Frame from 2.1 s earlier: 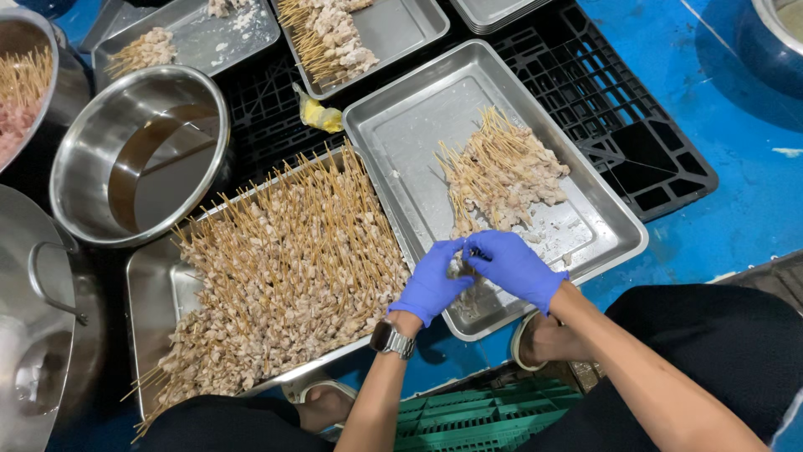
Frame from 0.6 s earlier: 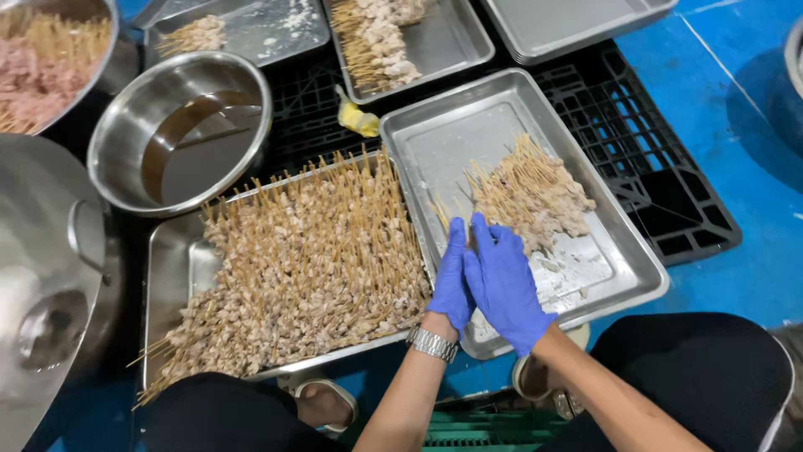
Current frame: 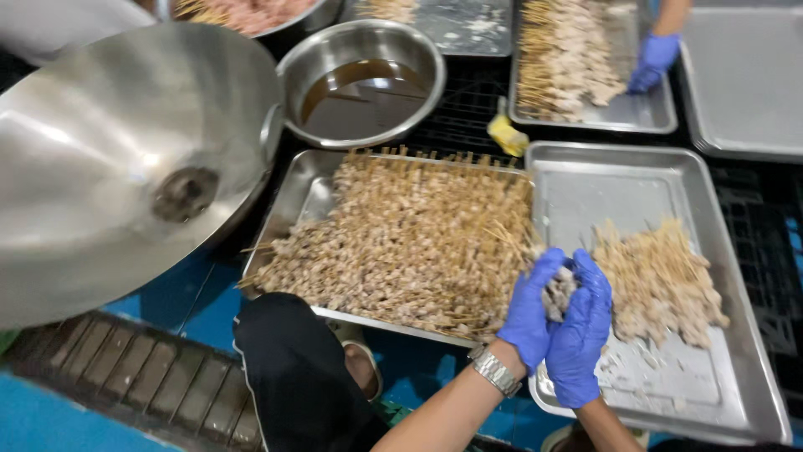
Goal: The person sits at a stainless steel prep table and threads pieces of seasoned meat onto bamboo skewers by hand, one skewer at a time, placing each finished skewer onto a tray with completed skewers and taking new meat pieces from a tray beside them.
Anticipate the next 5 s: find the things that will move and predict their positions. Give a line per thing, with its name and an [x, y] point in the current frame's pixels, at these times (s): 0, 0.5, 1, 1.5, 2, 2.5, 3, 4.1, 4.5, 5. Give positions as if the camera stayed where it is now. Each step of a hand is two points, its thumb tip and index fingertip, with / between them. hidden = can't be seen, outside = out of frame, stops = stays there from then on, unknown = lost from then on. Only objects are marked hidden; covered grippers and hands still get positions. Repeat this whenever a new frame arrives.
bunch of meat skewers: [552, 284] [424, 207] [334, 170] [335, 187] [351, 191] [352, 184] [366, 184] hidden hidden hidden
bunch of meat skewers: hidden hidden hidden hidden hidden hidden hidden [586, 300] [593, 292] [522, 257]
left hand: [550, 264]/[564, 262] [440, 224]/[428, 197] [348, 184]/[336, 164] [339, 193]/[320, 164] [347, 185]/[351, 192] [359, 175]/[367, 172] [341, 163]/[349, 173] [416, 182]/[428, 170] [529, 283]/[538, 264] [515, 281]/[517, 258]
right hand: [580, 287]/[581, 258] [429, 217]/[454, 154] [315, 152]/[317, 139] [327, 180]/[330, 175] [348, 195]/[350, 193] [332, 177]/[349, 172] [375, 154]/[380, 145] [560, 317]/[587, 320] [608, 278]/[593, 282] [529, 287]/[538, 268]

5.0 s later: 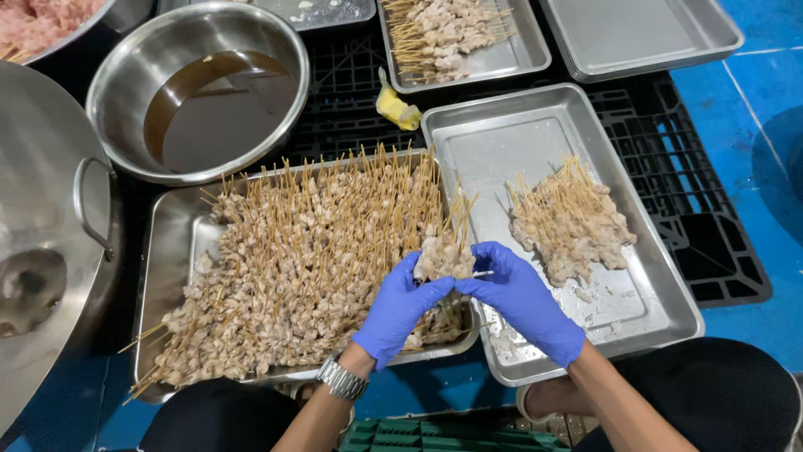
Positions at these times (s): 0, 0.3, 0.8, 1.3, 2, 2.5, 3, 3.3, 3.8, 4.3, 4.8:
bunch of meat skewers: [447, 251] [446, 257] [439, 254] [449, 262] [441, 266] [449, 281] [448, 282] [446, 283] [448, 284] [446, 281] [435, 267]
left hand: [447, 282]/[443, 252] [445, 281]/[441, 253] [444, 278]/[439, 250] [458, 288]/[453, 259] [455, 295]/[448, 263] [460, 309]/[460, 279] [464, 313]/[468, 284] [462, 312]/[465, 283] [464, 315]/[466, 281] [450, 297]/[457, 267] [440, 278]/[442, 253]
right hand: [462, 283]/[466, 256] [461, 286]/[466, 260] [457, 285]/[459, 261] [467, 283]/[464, 264] [475, 267]/[467, 253] [471, 281]/[463, 270] [469, 276]/[454, 261] [470, 289]/[456, 266] [470, 286]/[461, 267] [467, 270]/[462, 262] [459, 302]/[448, 275]

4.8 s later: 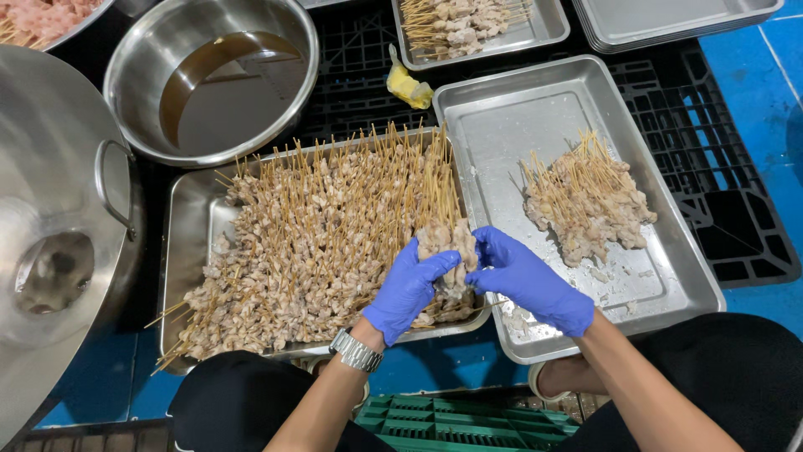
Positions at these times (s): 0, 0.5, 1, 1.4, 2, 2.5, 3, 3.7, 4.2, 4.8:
bunch of meat skewers: [447, 246] [446, 244] [447, 243] [443, 245] [438, 244] [454, 240] [452, 238] [449, 245] [465, 240] [465, 243]
left hand: [451, 256]/[453, 231] [446, 252]/[451, 226] [446, 253]/[452, 227] [444, 258]/[445, 230] [440, 254]/[443, 228] [450, 254]/[452, 232] [453, 256]/[453, 231] [430, 245]/[439, 227] [449, 252]/[454, 224] [447, 250]/[454, 230]
right hand: [471, 280]/[460, 253] [471, 271]/[457, 242] [477, 268]/[457, 237] [469, 263]/[460, 247] [498, 226]/[492, 222] [464, 256]/[460, 236] [467, 247]/[466, 234] [503, 221]/[495, 221] [464, 256]/[463, 237] [469, 252]/[467, 247]

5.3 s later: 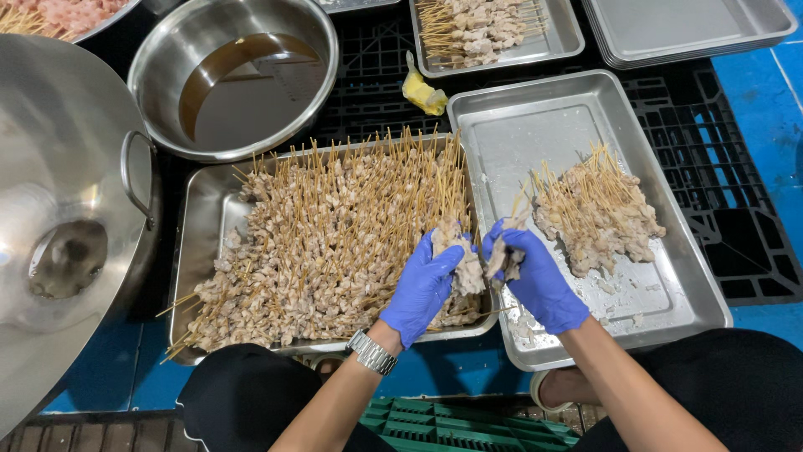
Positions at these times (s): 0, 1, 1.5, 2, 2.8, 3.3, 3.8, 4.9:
bunch of meat skewers: [472, 252] [465, 253] [464, 247] [471, 249] [476, 246] [487, 253] stops
left hand: [454, 253]/[452, 226] [460, 256]/[453, 228] [447, 248]/[447, 225] [452, 249]/[455, 237] [449, 249]/[451, 233] [470, 271]/[472, 250] [456, 252]/[460, 238] [467, 267]/[461, 241]
right hand: [504, 234]/[496, 239] [474, 263]/[468, 261] [504, 240]/[491, 242] [467, 275]/[468, 260] [488, 246]/[486, 239] [495, 245]/[492, 242] [502, 236]/[497, 237] [508, 235]/[503, 224]

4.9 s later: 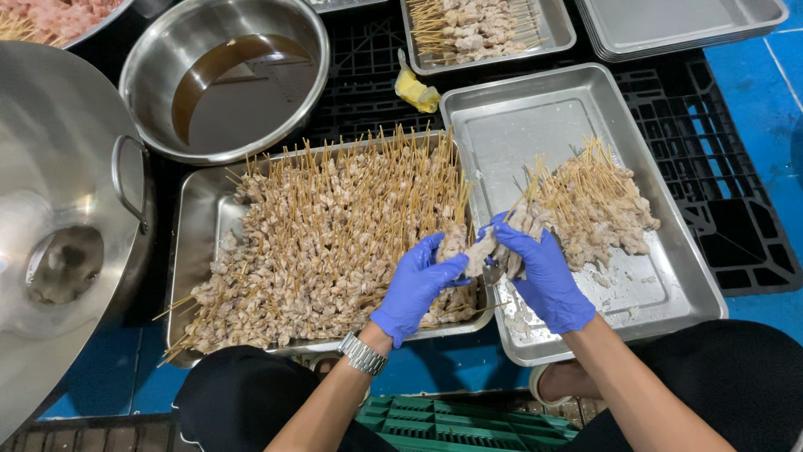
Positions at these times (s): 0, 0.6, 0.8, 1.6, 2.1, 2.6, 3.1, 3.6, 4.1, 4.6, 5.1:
left hand: [461, 264]/[455, 238] [465, 265]/[455, 240] [464, 260]/[460, 244] [457, 255]/[464, 245] [455, 256]/[460, 243] [466, 262]/[456, 239] [461, 258]/[460, 245] [454, 256]/[458, 247] [450, 253]/[449, 238] [431, 242]/[442, 229] [438, 243]/[437, 231]
right hand: [501, 230]/[496, 220] [488, 242]/[485, 234] [492, 237]/[487, 234] [487, 236]/[484, 233] [487, 236]/[483, 232] [477, 250]/[474, 240] [476, 249]/[473, 239] [473, 249]/[468, 236] [465, 262]/[467, 248] [477, 250]/[472, 249] [481, 246]/[470, 246]

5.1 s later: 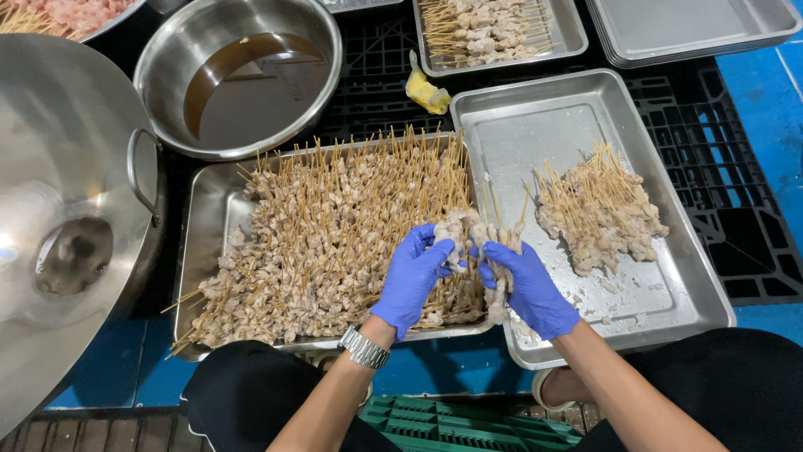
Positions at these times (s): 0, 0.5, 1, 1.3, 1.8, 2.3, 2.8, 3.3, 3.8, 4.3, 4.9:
bunch of meat skewers: [482, 244] [491, 245] [489, 247] [487, 242] [496, 250] [548, 285] [562, 286] [561, 285] [568, 294] [563, 294] [570, 301]
left hand: [447, 244]/[446, 232] [447, 244]/[445, 228] [467, 269]/[462, 252] [453, 250]/[457, 233] [453, 239]/[462, 228] [486, 268]/[494, 253] [562, 273]/[553, 265] [570, 286]/[543, 278] [563, 297]/[558, 275] [560, 303]/[557, 280] [505, 239]/[502, 242]
right hand: [490, 248]/[478, 248] [504, 237]/[489, 241] [479, 255]/[477, 242] [485, 245]/[481, 238] [487, 252]/[491, 235] [552, 257]/[558, 252] [564, 264]/[573, 260] [581, 267]/[582, 260] [562, 290]/[562, 277] [565, 290]/[561, 279] [580, 291]/[580, 286]

